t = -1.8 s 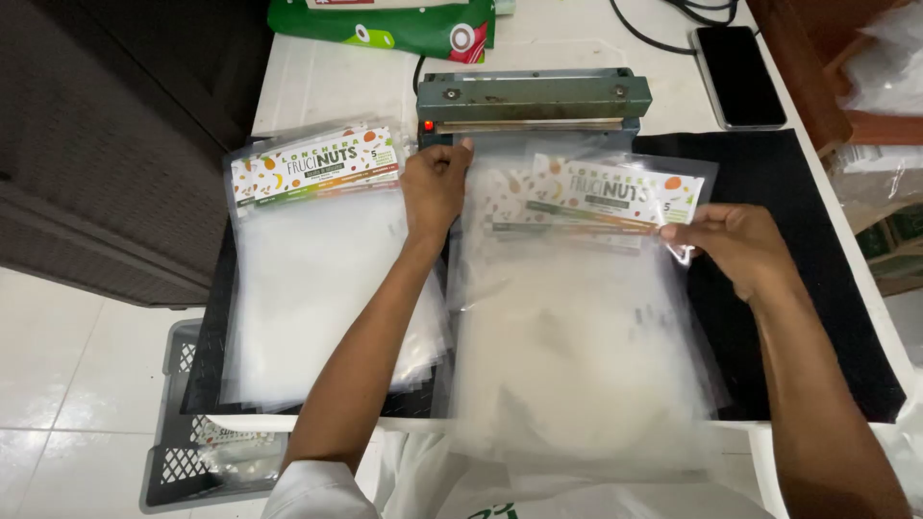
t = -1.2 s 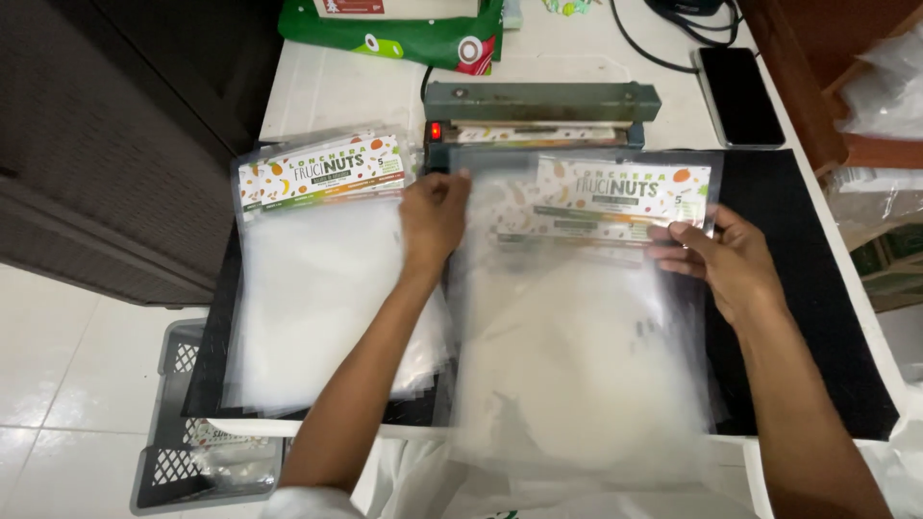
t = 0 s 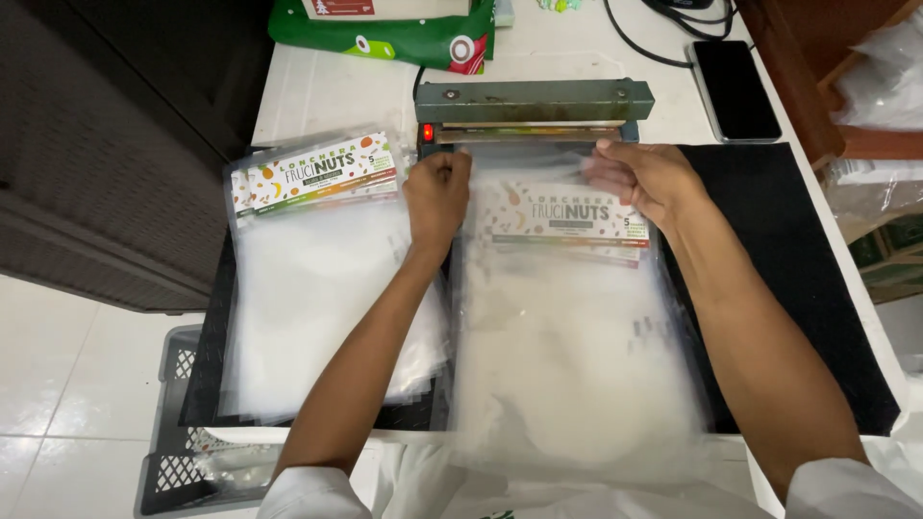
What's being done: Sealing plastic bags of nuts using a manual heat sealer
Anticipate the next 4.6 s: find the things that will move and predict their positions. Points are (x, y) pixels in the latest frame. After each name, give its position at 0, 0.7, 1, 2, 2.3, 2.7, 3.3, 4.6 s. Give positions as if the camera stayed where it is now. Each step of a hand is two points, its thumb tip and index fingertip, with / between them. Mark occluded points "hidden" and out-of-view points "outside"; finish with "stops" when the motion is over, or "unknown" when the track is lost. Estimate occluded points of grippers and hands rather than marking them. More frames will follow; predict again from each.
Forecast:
clear FruciNuts plastic bag: (562, 267) (557, 271) (559, 272) (357, 266) (345, 269) (345, 269) (345, 269) hidden
clear FruciNuts plastic bag: (577, 314) (573, 314) (588, 312) (610, 291) (570, 282) (562, 273) (559, 271) (366, 270)
clear FruciNuts plastic bag: hidden hidden hidden hidden hidden (574, 310) (576, 311) (631, 292)
left hand: (461, 157)/(467, 173) (462, 147)/(473, 173) (463, 146)/(476, 173) (286, 235)/(279, 253) (402, 199)/(405, 203) (455, 160)/(459, 183) (461, 145)/(477, 170) (289, 234)/(304, 249)
right hand: (598, 144)/(596, 152) (642, 247)/(658, 229) (664, 240)/(666, 225) (665, 215)/(662, 205) (616, 183)/(614, 182) (593, 149)/(592, 157) (629, 237)/(661, 202) (687, 208)/(679, 203)

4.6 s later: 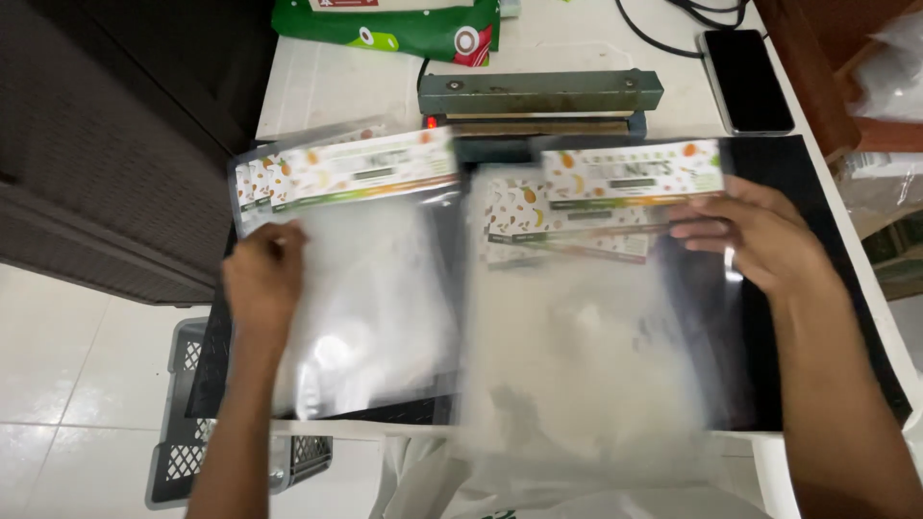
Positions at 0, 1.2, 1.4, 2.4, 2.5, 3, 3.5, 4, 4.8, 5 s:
clear FruciNuts plastic bag: (368, 262) (340, 277) (340, 277) (340, 277) (340, 277) hidden hidden hidden hidden hidden
clear FruciNuts plastic bag: (635, 285) (563, 263) (559, 264) (559, 272) (561, 279) (351, 272) (345, 267) stops
clear FruciNuts plastic bag: hidden (582, 309) (582, 309) (644, 297) (659, 292) (574, 286) (562, 266) stops
clear FruciNuts plastic bag: hidden hidden hidden (568, 321) (568, 321) (568, 321) (568, 321) (568, 321) (620, 299) (619, 297)
left hand: (291, 225)/(306, 241) (458, 150)/(465, 164) (457, 144)/(455, 184) (458, 158)/(459, 196) (455, 180)/(449, 211) (264, 234)/(213, 232) (453, 151)/(457, 176) (461, 140)/(470, 162) (470, 142)/(467, 181) (469, 144)/(472, 179)
right hand: (692, 200)/(684, 195) (614, 135)/(609, 143) (662, 192)/(648, 161) (707, 200)/(725, 208) (722, 200)/(734, 200) (631, 183)/(632, 174) (600, 135)/(596, 147) (656, 157)/(630, 148) (700, 212)/(706, 209) (690, 221)/(698, 208)

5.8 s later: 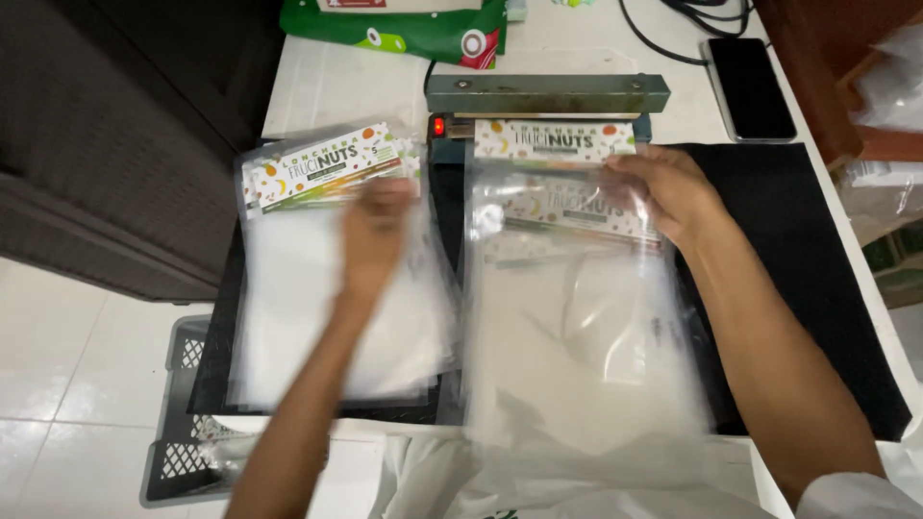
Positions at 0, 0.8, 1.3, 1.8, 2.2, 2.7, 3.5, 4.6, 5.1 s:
clear FruciNuts plastic bag: (570, 271) (563, 268) (563, 272) (566, 272) (429, 267) (343, 270) (343, 270) (343, 270) hidden
clear FruciNuts plastic bag: (581, 310) (581, 310) (589, 305) (658, 298) (674, 297) (572, 269) (568, 270) (571, 275) (351, 266)
clear FruciNuts plastic bag: hidden hidden hidden hidden (583, 310) (583, 310) (583, 310) (650, 294) (582, 283)
left hand: (379, 180)/(390, 188) (475, 142)/(473, 159) (471, 142)/(474, 176) (472, 142)/(475, 177) (368, 218)/(374, 223) (395, 184)/(397, 187) (476, 146)/(484, 167) (477, 157)/(476, 194) (279, 230)/(246, 238)
right hand: (608, 159)/(609, 154) (647, 155)/(630, 152) (655, 251)/(664, 241) (716, 209)/(730, 217) (727, 210)/(730, 215) (613, 157)/(612, 155) (654, 172)/(644, 159) (705, 204)/(710, 211) (630, 181)/(628, 174)

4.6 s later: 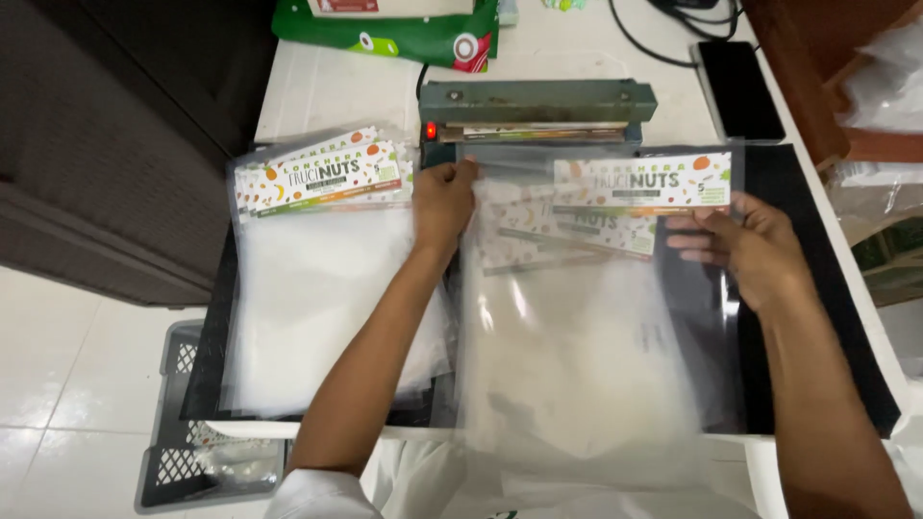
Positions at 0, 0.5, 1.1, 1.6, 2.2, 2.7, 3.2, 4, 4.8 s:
clear FruciNuts plastic bag: (562, 277) (345, 270) (336, 271) (336, 271) (336, 271) (336, 271) hidden hidden hidden
clear FruciNuts plastic bag: (642, 296) (575, 285) (560, 270) (553, 271) (556, 274) (559, 276) (349, 264) (331, 269) (331, 269)
clear FruciNuts plastic bag: hidden (574, 315) (574, 315) (574, 315) (588, 303) (611, 307) (583, 284) (561, 270) (554, 267)
left hand: (469, 161)/(469, 197) (273, 234)/(240, 242) (462, 157)/(466, 176) (465, 152)/(472, 174) (465, 150)/(473, 181) (465, 157)/(475, 185) (275, 229)/(261, 246) (464, 156)/(466, 182) (464, 151)/(462, 189)
right hand: (695, 207)/(700, 213) (621, 184)/(618, 176) (597, 144)/(592, 153) (637, 177)/(639, 176) (660, 239)/(670, 234) (661, 216)/(670, 215) (627, 195)/(623, 180) (594, 137)/(595, 151) (642, 246)/(658, 223)

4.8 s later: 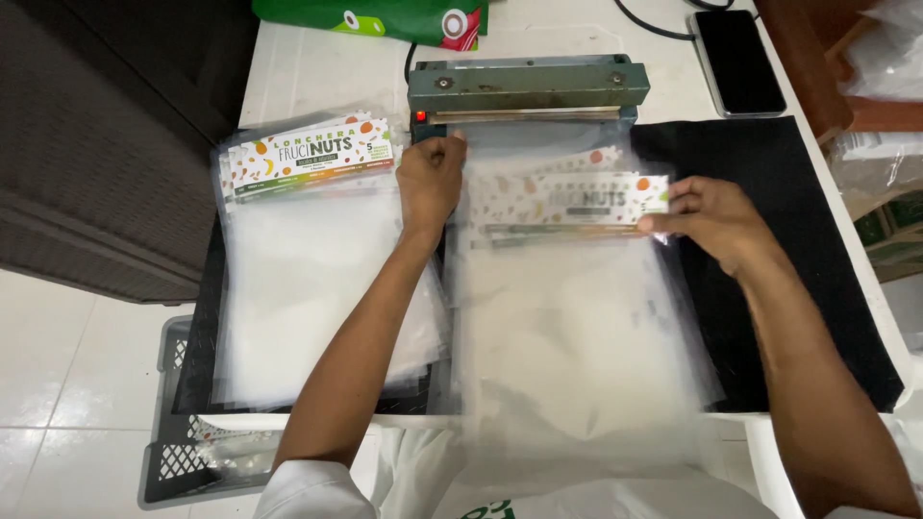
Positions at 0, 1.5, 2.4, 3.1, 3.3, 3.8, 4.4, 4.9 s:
clear FruciNuts plastic bag: (552, 252) (327, 252) (327, 252) (327, 252) (327, 252) (327, 252) hidden hidden
clear FruciNuts plastic bag: (580, 310) (566, 254) (554, 253) (553, 253) (556, 257) (445, 253) (339, 261) (339, 261)
clear FruciNuts plastic bag: hidden (570, 302) (570, 302) (604, 285) (614, 282) (635, 273) (567, 258) (564, 250)
left hand: (457, 134)/(456, 174) (418, 169)/(399, 170) (457, 127)/(459, 140) (456, 124)/(463, 150) (456, 128)/(465, 149) (378, 187)/(378, 197) (452, 158)/(458, 176) (459, 132)/(466, 150)
right hand: (642, 229)/(658, 205) (603, 138)/(607, 140) (620, 132)/(617, 137) (655, 214)/(664, 198) (665, 202)/(677, 194) (684, 183)/(688, 184) (597, 144)/(597, 145) (595, 122)/(592, 133)

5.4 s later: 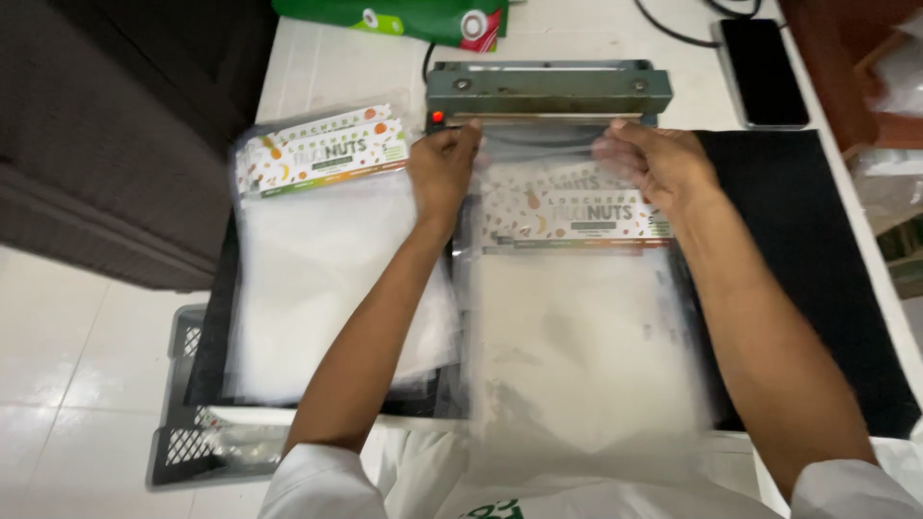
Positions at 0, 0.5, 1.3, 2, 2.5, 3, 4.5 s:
clear FruciNuts plastic bag: (348, 255) (348, 255) (336, 237) (334, 222) (212, 224) outside (575, 264)
clear FruciNuts plastic bag: (574, 257) (573, 273) (578, 270) (584, 242) (556, 262) (361, 253) (376, 280)
left hand: (478, 128)/(480, 139) (471, 133)/(480, 165) (223, 188)/(219, 188) (215, 185)/(216, 182) outside outside (491, 143)/(490, 145)
right hand: (614, 121)/(609, 132) (620, 145)/(627, 147) (625, 144)/(630, 148) (628, 154)/(620, 152) (603, 226)/(586, 186) (413, 236)/(432, 196) (632, 135)/(621, 141)

